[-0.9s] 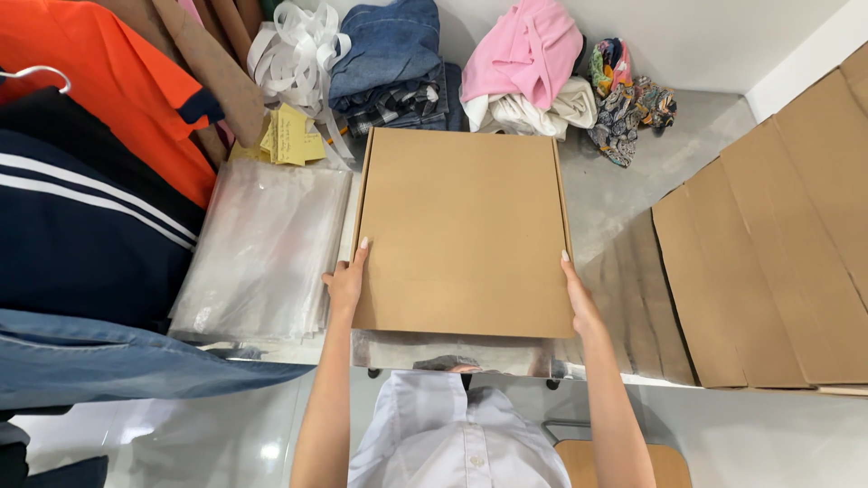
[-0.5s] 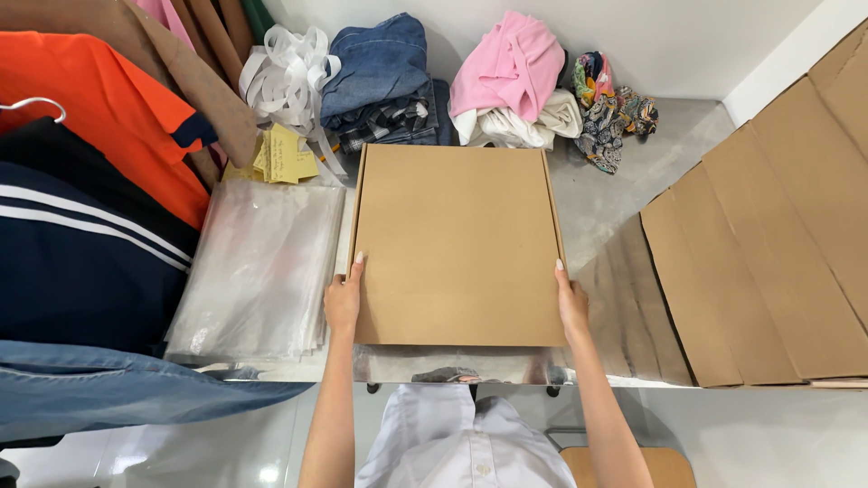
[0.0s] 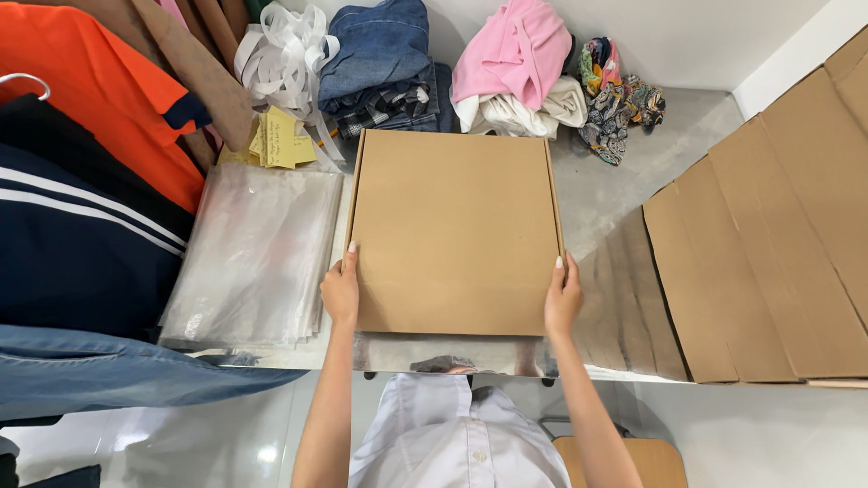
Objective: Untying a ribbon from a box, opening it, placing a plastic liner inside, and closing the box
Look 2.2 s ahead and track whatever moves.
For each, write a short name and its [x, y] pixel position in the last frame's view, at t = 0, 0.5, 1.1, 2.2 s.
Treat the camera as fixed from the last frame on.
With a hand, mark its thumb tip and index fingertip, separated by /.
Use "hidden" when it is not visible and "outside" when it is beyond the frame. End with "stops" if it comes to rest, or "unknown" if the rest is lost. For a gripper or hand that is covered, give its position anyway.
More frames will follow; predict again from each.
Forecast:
brown cardboard box: [456, 230] [458, 211] [470, 187] outside
left hand: [356, 248]/[355, 264] [354, 249]/[347, 267] [349, 231]/[350, 238] outside
right hand: [559, 262]/[566, 253] [505, 297]/[549, 273] [528, 286]/[581, 252] outside

